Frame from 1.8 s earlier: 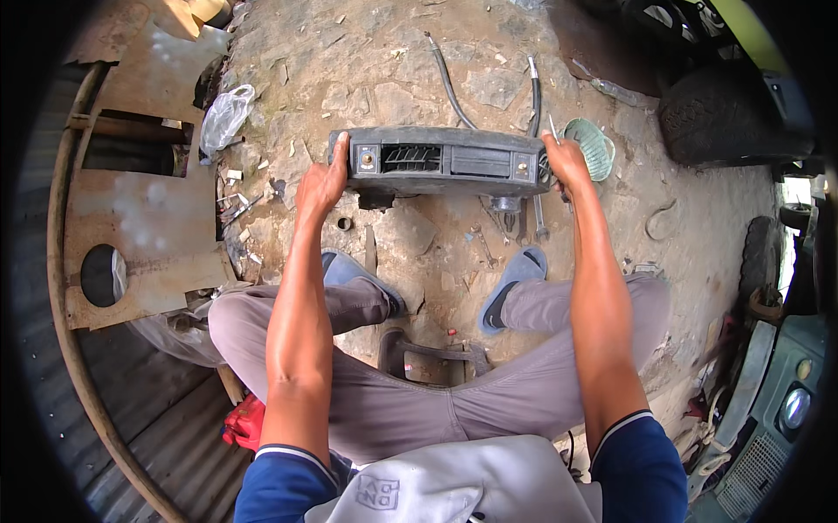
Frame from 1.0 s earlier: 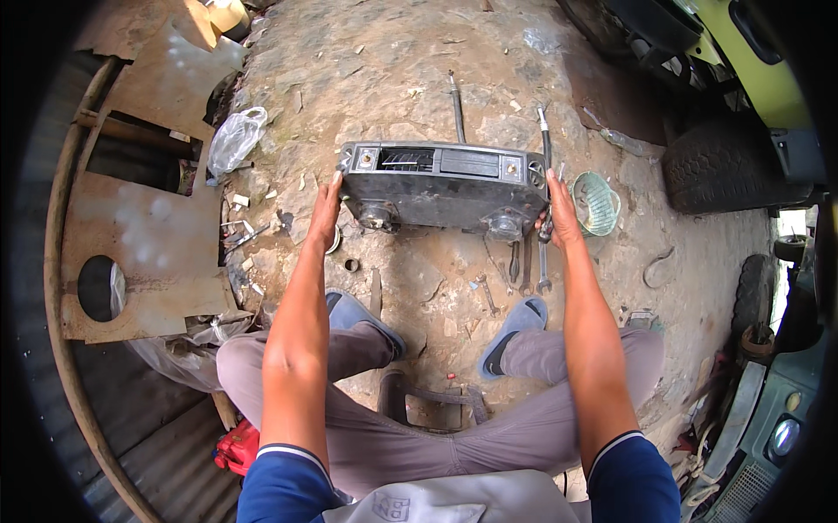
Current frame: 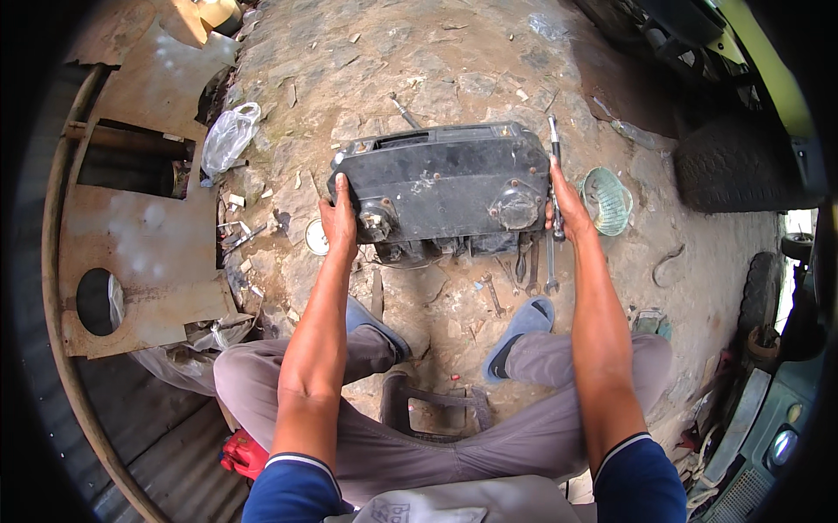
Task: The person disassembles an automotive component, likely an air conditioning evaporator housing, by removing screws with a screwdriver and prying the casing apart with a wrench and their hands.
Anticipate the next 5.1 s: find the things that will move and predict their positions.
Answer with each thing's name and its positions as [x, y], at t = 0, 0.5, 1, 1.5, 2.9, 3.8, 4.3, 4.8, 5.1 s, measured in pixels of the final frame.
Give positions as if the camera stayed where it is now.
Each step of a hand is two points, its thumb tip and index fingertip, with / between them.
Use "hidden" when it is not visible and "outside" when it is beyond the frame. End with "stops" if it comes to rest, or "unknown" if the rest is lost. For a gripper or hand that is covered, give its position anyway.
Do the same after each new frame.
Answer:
dark gray AC evaporator housing with hoses: [443, 187] [442, 198] [450, 198] [449, 202] [451, 208] [447, 212] [451, 231] [450, 233] [449, 218]
screwdriver with dark handle: hidden hidden hidden hidden hidden [511, 293] [578, 212] [565, 222] [571, 222]
left hand: [341, 174]/[330, 200] [338, 165]/[342, 187] [352, 152]/[349, 150] [373, 165]/[358, 149] [355, 179]/[349, 160] [361, 177]/[333, 161] [365, 207]/[339, 185] [338, 204]/[355, 212] [334, 200]/[346, 203]
right hand: [553, 159]/[537, 181] [557, 176]/[542, 191] [555, 181]/[541, 198] [557, 190]/[549, 202] [513, 269]/[526, 264] [515, 293]/[510, 301] [566, 201]/[561, 209] [556, 208]/[539, 215] [566, 210]/[547, 210]

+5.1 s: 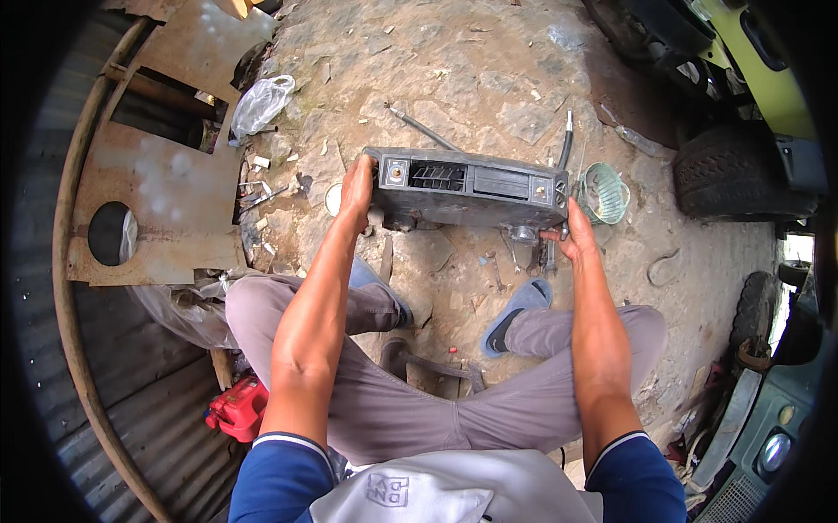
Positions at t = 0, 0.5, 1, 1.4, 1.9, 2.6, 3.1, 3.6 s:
dark gray AC evaporator housing with hoses: [465, 191] [465, 209] [468, 233] [461, 241] [457, 253] [456, 255] [454, 254] [451, 264]
screwdriver with dark handle: [572, 209] [570, 219] [580, 232] [500, 217] [407, 258] [400, 250] [489, 194] [450, 198]
left hand: [367, 162]/[375, 168] [361, 192]/[366, 188] [376, 249]/[399, 236] [374, 267]/[399, 265] [382, 266]/[403, 267] [382, 270]/[397, 266] [367, 276]/[388, 277] [386, 305]/[414, 293]
right hand: [569, 197]/[551, 197] [565, 217]/[551, 215] [566, 231]/[560, 236] [513, 240]/[527, 237] [415, 255]/[433, 247] [404, 243]/[429, 234] [490, 215]/[504, 213] [452, 216]/[468, 210]

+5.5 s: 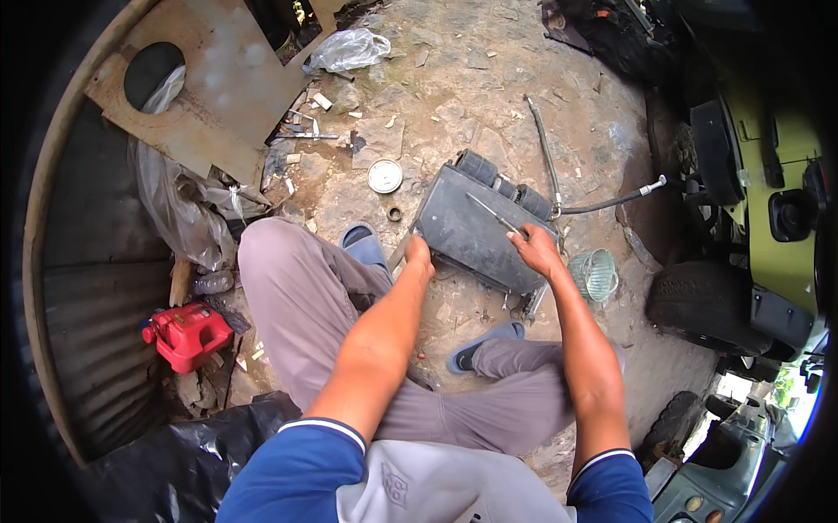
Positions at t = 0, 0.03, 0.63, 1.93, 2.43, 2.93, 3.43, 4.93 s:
screwdriver with dark handle: [503, 220] [499, 223] [482, 224] [471, 211] [467, 210] [464, 209] [464, 207] [458, 205]
left hand: [414, 235]/[424, 241] [413, 231]/[420, 238] [427, 217]/[420, 236] [443, 217]/[422, 229] stops
right hand: [510, 234]/[520, 233] [510, 236]/[520, 233] [497, 222]/[509, 227] [481, 205]/[498, 207] [478, 203]/[496, 204] [476, 199]/[495, 204] [478, 198]/[497, 204] [464, 198]/[488, 194]

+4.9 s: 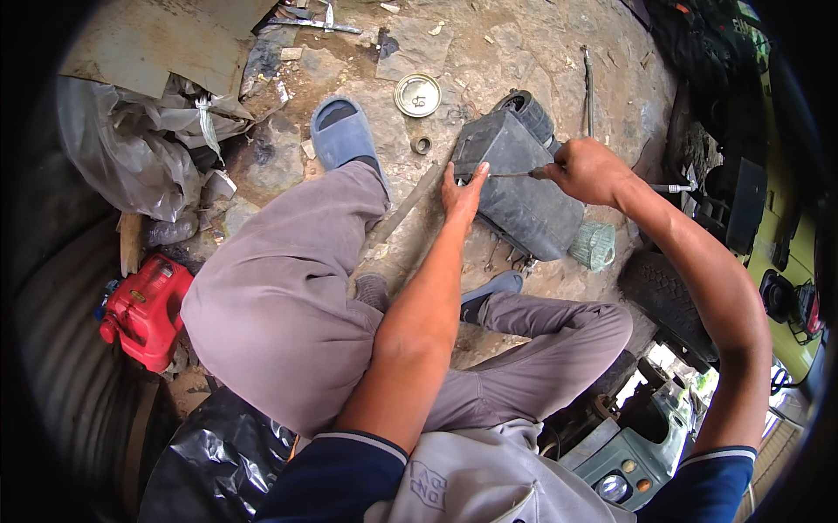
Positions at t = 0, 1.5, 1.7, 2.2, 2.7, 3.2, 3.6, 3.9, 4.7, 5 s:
screwdriver with dark handle: [532, 174] hidden hidden [442, 152] [437, 167] [474, 173] [483, 170] [495, 167] [529, 169] [520, 165]
large silver wrench: hidden [543, 246] [543, 246] [543, 246] [545, 236] [587, 256] [586, 164] [582, 162] [613, 224] [592, 248]
left hand: [487, 167]/[445, 165] [452, 174]/[457, 156] [457, 177]/[458, 163] [463, 172]/[458, 168] [458, 181]/[456, 173] [476, 181]/[462, 183] [481, 180]/[470, 181] [503, 199]/[507, 162] [543, 183]/[522, 184] [545, 178]/[529, 180]
right hand: [546, 172]/[567, 171] [495, 170]/[487, 162] [521, 181]/[524, 167] [541, 257]/[538, 256] [523, 247]/[524, 253] [561, 248]/[554, 254] [551, 179]/[541, 186] [546, 172]/[536, 181] [591, 238]/[604, 202] [574, 257]/[588, 223]

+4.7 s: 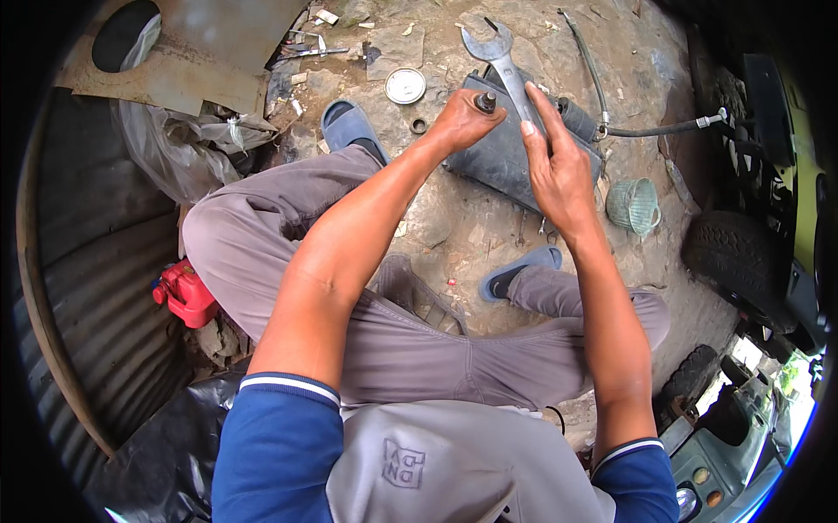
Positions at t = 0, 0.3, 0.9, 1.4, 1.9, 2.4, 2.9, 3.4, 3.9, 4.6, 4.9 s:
screwdriver with dark handle: [483, 105] [473, 103] [475, 107] [495, 134] [500, 127] [500, 127] [500, 128] [497, 121] [495, 124] [489, 120] [483, 130]
large silver wrench: [516, 89] [508, 122] [526, 106] [536, 136] [523, 88] [497, 75] [536, 145] [518, 139] [511, 142] [508, 100] [498, 83]
left hand: [502, 113]/[484, 121] [502, 109]/[489, 116] [502, 110]/[493, 120] [516, 127]/[499, 139] [520, 116]/[510, 129] [522, 133]/[520, 118] [523, 120]/[516, 126] [514, 108]/[507, 118] [509, 105]/[500, 121] [506, 99]/[494, 124] [516, 118]/[506, 111]
right hand: [524, 125]/[529, 88] [523, 155]/[525, 116] [533, 137]/[538, 100] [540, 165]/[550, 130] [507, 115]/[518, 120] [496, 107]/[507, 115] [546, 169]/[549, 167] [522, 160]/[529, 156] [525, 160]/[531, 165] [501, 132]/[519, 139] [499, 114]/[524, 125]

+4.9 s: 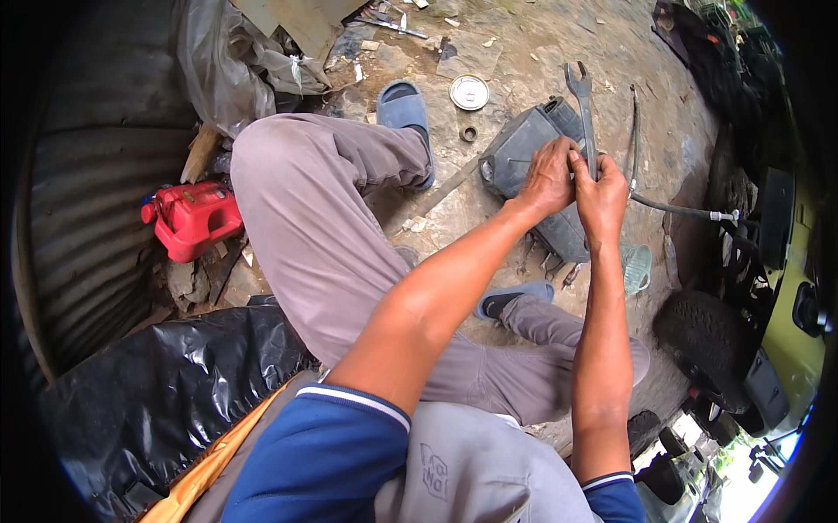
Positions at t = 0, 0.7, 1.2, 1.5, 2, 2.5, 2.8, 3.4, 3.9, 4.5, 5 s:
screwdriver with dark handle: [547, 162] [550, 144] [534, 143] [541, 145] [536, 144] [535, 152] [531, 149] [534, 148] [515, 166] [579, 185] [622, 235]
large silver wrench: [588, 131] [580, 160] [561, 172] [585, 161] [572, 161] [554, 122] [548, 121] [551, 114] [535, 113] [623, 176] [659, 244]
left hand: [580, 163]/[573, 153] [564, 162]/[558, 144] [558, 166]/[547, 153] [554, 160]/[545, 143] [553, 155]/[539, 144] [540, 157]/[537, 148] [530, 160]/[532, 148] [538, 169]/[537, 147] [485, 159]/[479, 149] [506, 156]/[505, 148] [509, 151]/[506, 147]
right hand: [574, 155]/[588, 172] [581, 191]/[581, 192] [565, 198]/[563, 211] [580, 187]/[574, 198] [575, 178]/[573, 194] [549, 149]/[561, 154] [554, 151]/[563, 146] [551, 151]/[558, 151] [543, 158]/[547, 147] [599, 199]/[603, 200] [637, 255]/[636, 253]

